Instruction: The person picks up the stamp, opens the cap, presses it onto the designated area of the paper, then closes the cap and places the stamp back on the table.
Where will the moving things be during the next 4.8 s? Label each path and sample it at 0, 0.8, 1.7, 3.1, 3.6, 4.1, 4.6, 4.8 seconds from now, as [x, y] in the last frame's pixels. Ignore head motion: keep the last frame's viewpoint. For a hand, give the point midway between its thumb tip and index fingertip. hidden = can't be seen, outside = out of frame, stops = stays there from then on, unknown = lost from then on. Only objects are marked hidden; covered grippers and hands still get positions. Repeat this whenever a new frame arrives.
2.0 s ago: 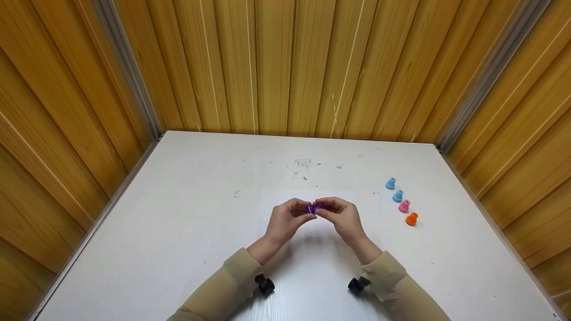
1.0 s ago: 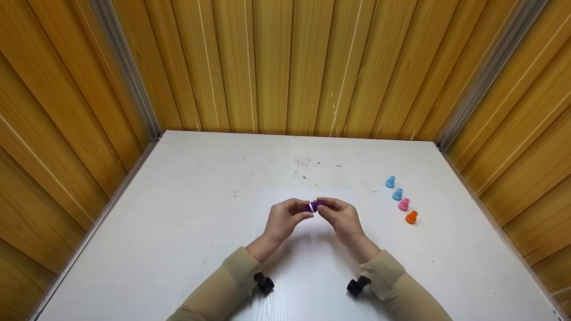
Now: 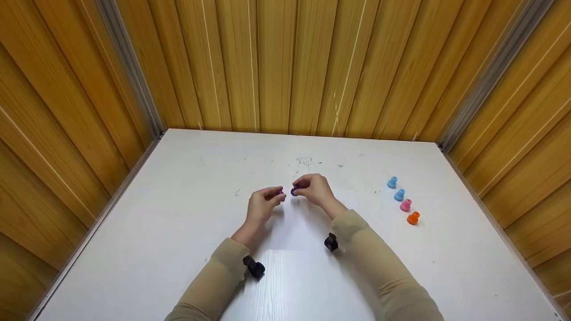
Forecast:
purple stamp cap: [282, 192] [281, 194] [281, 194] [291, 193] [293, 195] stops
left hand: [288, 195] [288, 196] [287, 197] [297, 198] [300, 199] [300, 200] [292, 210] [291, 217]
right hand: [298, 192] [294, 202] [294, 202] [306, 193] stops

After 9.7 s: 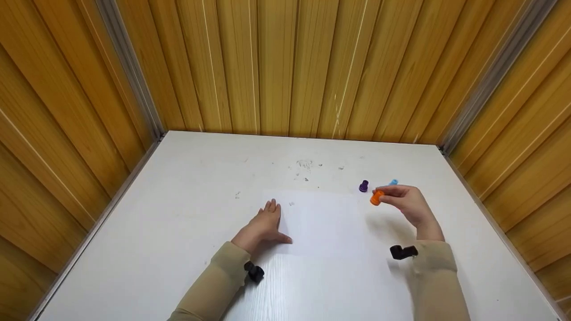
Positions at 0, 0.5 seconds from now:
orange stamp: [377, 197] [331, 204]
right hand: [381, 195] [338, 202]

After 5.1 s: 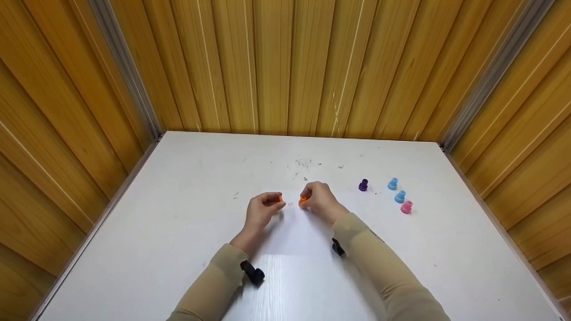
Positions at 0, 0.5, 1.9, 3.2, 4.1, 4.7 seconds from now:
orange stamp: hidden [302, 198] [303, 201] [303, 202] [365, 189] [369, 198]
orange stamp cap: hidden [280, 197] [296, 202] [298, 204] hidden hidden

